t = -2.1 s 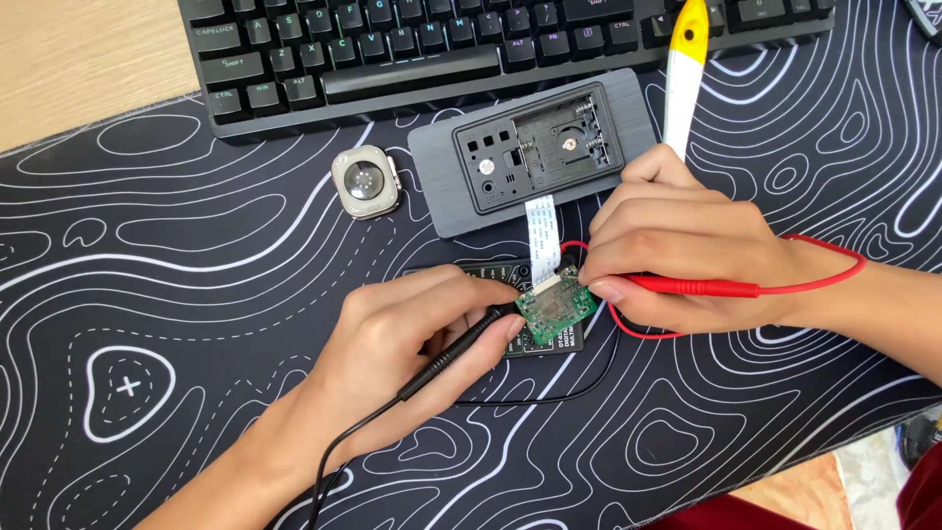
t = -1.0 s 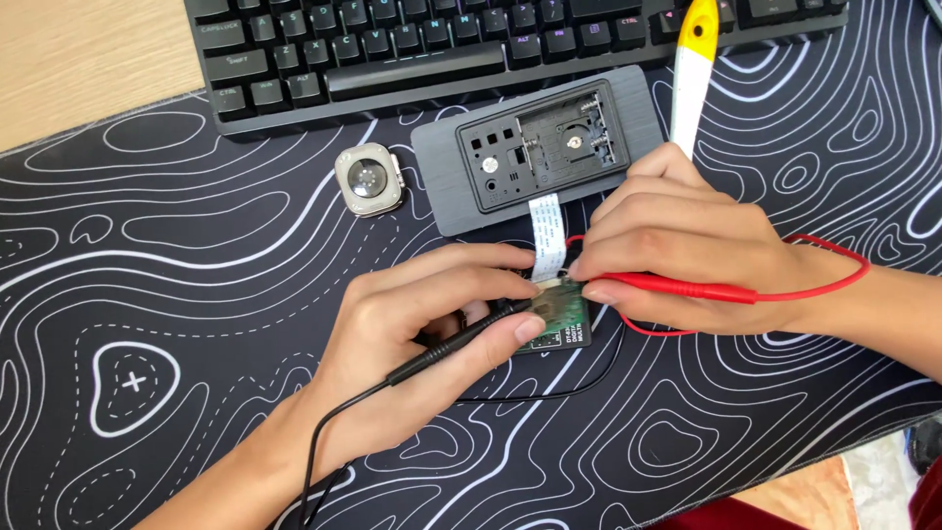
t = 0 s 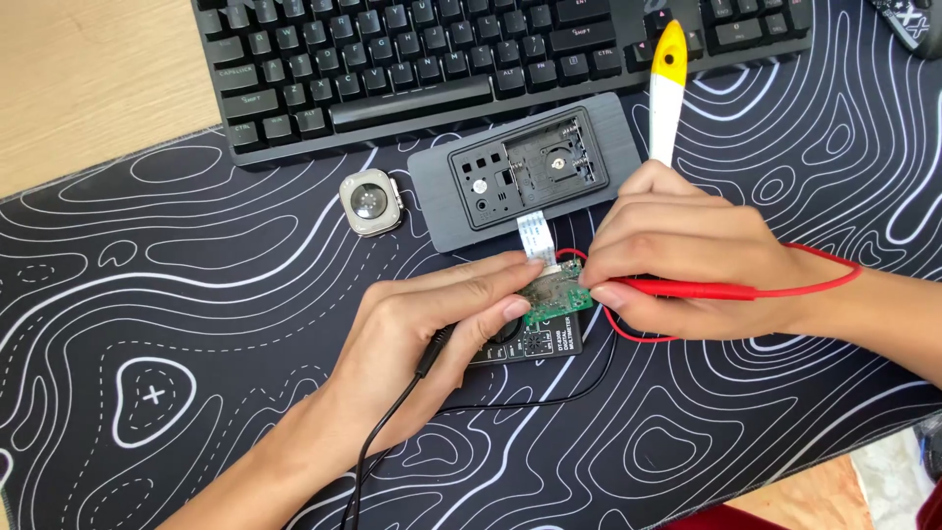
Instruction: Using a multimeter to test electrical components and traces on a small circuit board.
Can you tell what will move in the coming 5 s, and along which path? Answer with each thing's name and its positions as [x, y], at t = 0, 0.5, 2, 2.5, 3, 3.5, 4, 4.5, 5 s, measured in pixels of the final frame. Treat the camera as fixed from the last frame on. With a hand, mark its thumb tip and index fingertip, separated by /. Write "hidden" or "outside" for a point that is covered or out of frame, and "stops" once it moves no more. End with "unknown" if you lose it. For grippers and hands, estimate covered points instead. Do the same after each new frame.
small green circuit board with ribbon cable: [556, 294] [551, 281] [551, 284] [554, 294] [550, 313] [549, 310] [549, 310] [547, 313] [545, 317]
black multimeter probe: [436, 347] [434, 344] hidden hidden hidden [439, 499] hidden hidden hidden
left hand: [517, 309]/[542, 261] [506, 304]/[546, 258] [608, 484]/[587, 400] [606, 496]/[584, 409] [597, 491]/[583, 413] [516, 521]/[521, 398] [615, 513]/[583, 452] [613, 500]/[583, 446] [607, 490]/[576, 445]
right hand: [594, 293]/[585, 287] [585, 279]/[581, 276] [590, 278]/[585, 272] [594, 293]/[587, 286] [588, 291]/[588, 287] [599, 280]/[592, 262] [599, 285]/[600, 278] [593, 285]/[598, 281] [593, 292]/[598, 291]

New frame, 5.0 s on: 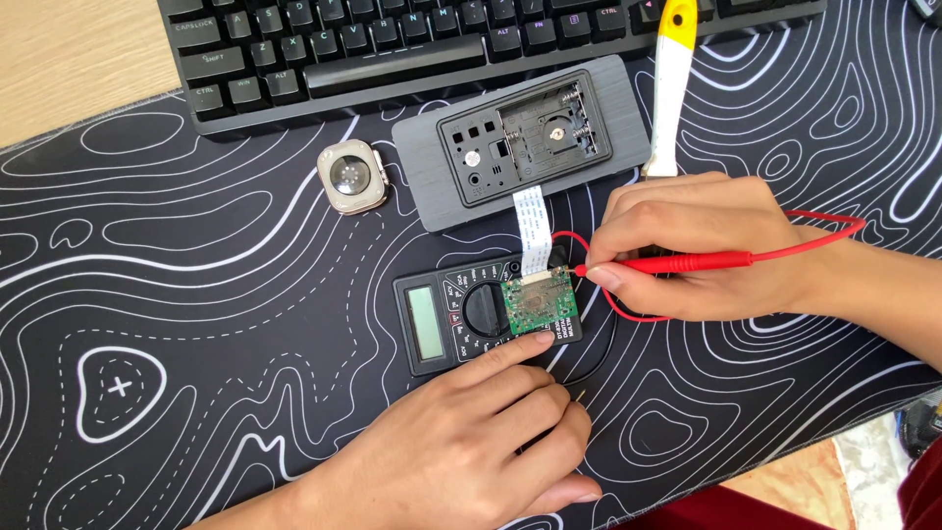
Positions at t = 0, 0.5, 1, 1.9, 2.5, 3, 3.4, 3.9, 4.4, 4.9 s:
small green circuit board with ribbon cable: [539, 300] [535, 296] [532, 290] [541, 288] [533, 277] stops
red multimeter probe: [664, 265] [660, 266] [655, 261] [660, 257] [651, 250] [657, 252] [656, 241] [652, 253] stops
black multimeter probe: hidden hidden hidden [440, 332] [432, 314] [432, 311] [435, 317] [446, 317] stops
left hand: [603, 480]/[571, 434] [607, 481]/[569, 430] [588, 462]/[552, 411] [511, 331]/[500, 313] [500, 312]/[487, 299] [502, 315]/[488, 297] [508, 324]/[491, 304] [513, 318]/[496, 295] [514, 316]/[493, 297] [504, 312]/[498, 298]
right hand: [590, 273]/[595, 272] [589, 273]/[593, 272] [583, 266]/[586, 266] [589, 266]/[586, 260] [579, 265]/[581, 258] [584, 261]/[586, 254] [584, 255]/[583, 246] [580, 265]/[577, 256] stops

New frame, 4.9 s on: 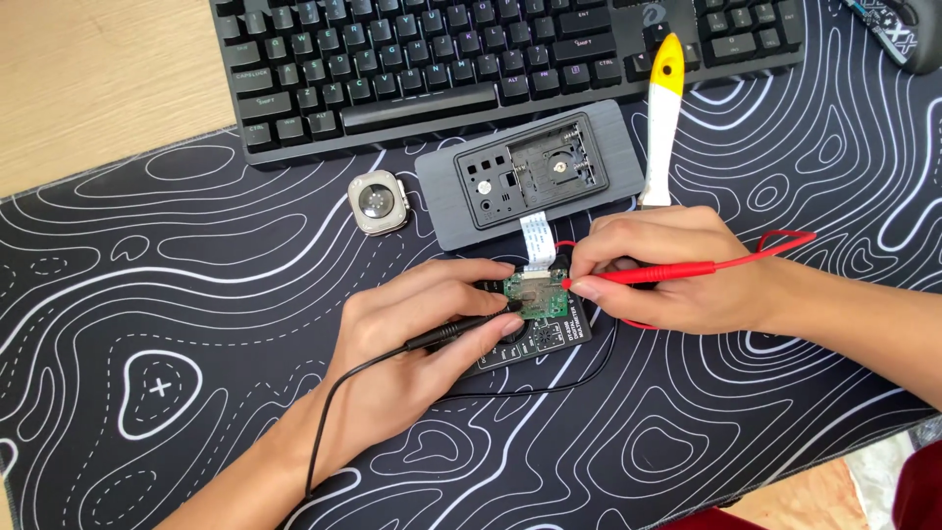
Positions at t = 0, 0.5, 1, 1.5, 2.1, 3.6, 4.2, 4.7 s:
red multimeter probe: [640, 275] [640, 276] [619, 288] [616, 295] [617, 300] [616, 291] [619, 290] [630, 285]
right hand: [577, 286]/[578, 278] [578, 288]/[575, 279] [561, 308]/[556, 291] [570, 302]/[552, 292] [566, 301]/[552, 293] [571, 297]/[553, 284] [572, 295]/[555, 285] [581, 288]/[567, 281]

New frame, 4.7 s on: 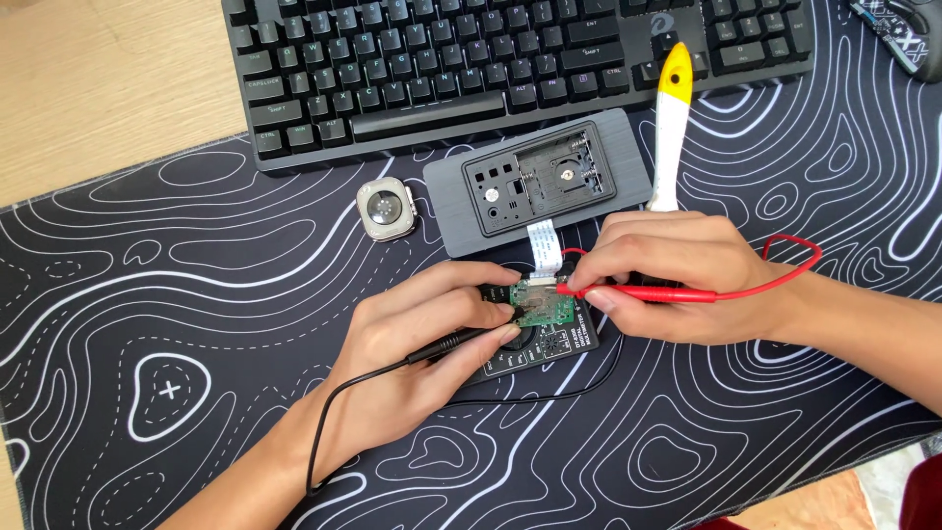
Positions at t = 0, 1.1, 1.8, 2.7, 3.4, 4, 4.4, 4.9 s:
small green circuit board with ribbon cable: [542, 303] [542, 302] [545, 305] [546, 303] [547, 305] [560, 302] stops
red multimeter probe: [637, 293] [661, 291] [661, 288] [641, 323] [659, 304] [670, 293] [672, 297] [666, 280]
black multimeter probe: [456, 337] [459, 344] [459, 344] [456, 341] [456, 342] [460, 341] [466, 344] [475, 349]
left hand: [508, 333]/[504, 330] [514, 340]/[506, 330] [514, 344]/[506, 333] [513, 340]/[505, 329] [512, 341]/[503, 328] [519, 344]/[507, 328] [523, 343]/[511, 322] [530, 349]/[521, 332]
right hand: [588, 296]/[574, 288] [607, 281]/[596, 282] [606, 275]/[593, 274] [608, 319]/[597, 297] [607, 288]/[594, 295] [621, 284]/[600, 279] [621, 279]/[606, 280] [608, 274]/[595, 272]

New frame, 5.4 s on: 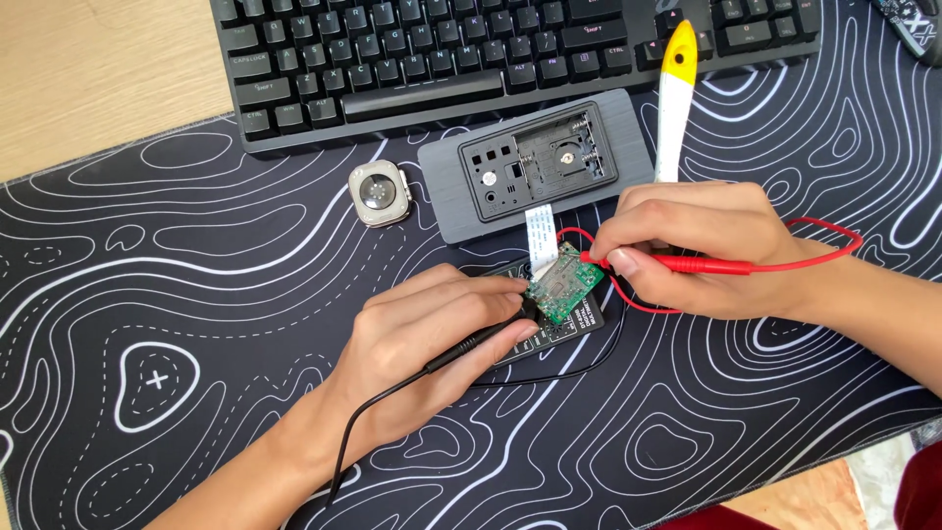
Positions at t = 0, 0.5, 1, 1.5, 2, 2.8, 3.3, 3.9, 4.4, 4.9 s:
black multimeter probe: [474, 340] [481, 337] [482, 342] [485, 325] [495, 331] [491, 327] [484, 328] [502, 334] stops
left hand: [534, 336]/[521, 320] [536, 325]/[521, 316] [537, 325]/[523, 320] [541, 320]/[532, 300] [554, 311]/[557, 290] [545, 316]/[547, 294] [541, 313]/[537, 308] [551, 314]/[546, 303] [550, 312]/[552, 291] [550, 311]/[553, 292]

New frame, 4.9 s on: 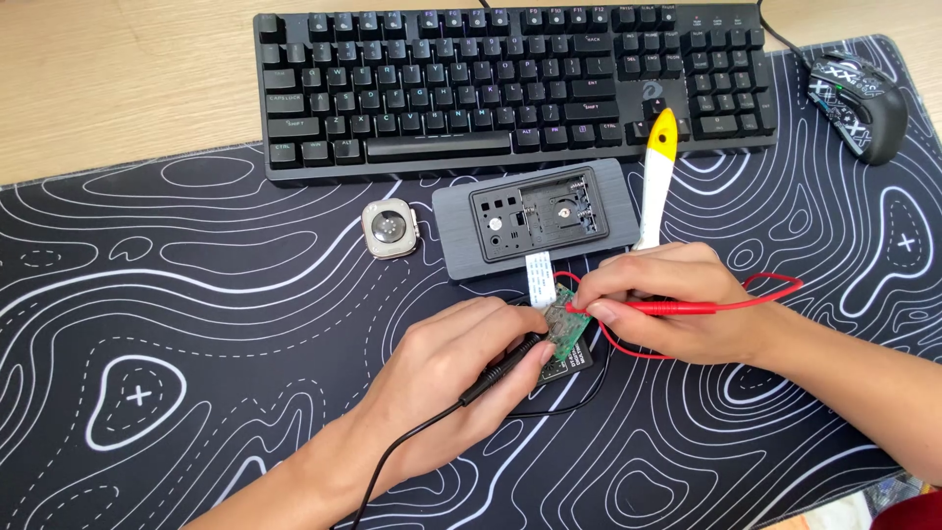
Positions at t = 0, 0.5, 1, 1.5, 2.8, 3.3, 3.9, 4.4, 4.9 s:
red multimeter probe: [645, 308] [643, 307] [640, 306] [642, 299] [877, 225] [882, 74] [856, 79] [858, 83] [896, 71]
black patterned computer mouse: [858, 105] [858, 105] [858, 105] [858, 105] [858, 105] [862, 91] [840, 92] [837, 94] [828, 104]
right hand: [594, 310]/[581, 303] [593, 309]/[579, 302] [592, 309]/[577, 299] [593, 300]/[577, 299] [864, 265]/[825, 259] [812, 133]/[853, 57] [809, 116]/[828, 60] [811, 120]/[828, 64] [833, 102]/[825, 63]

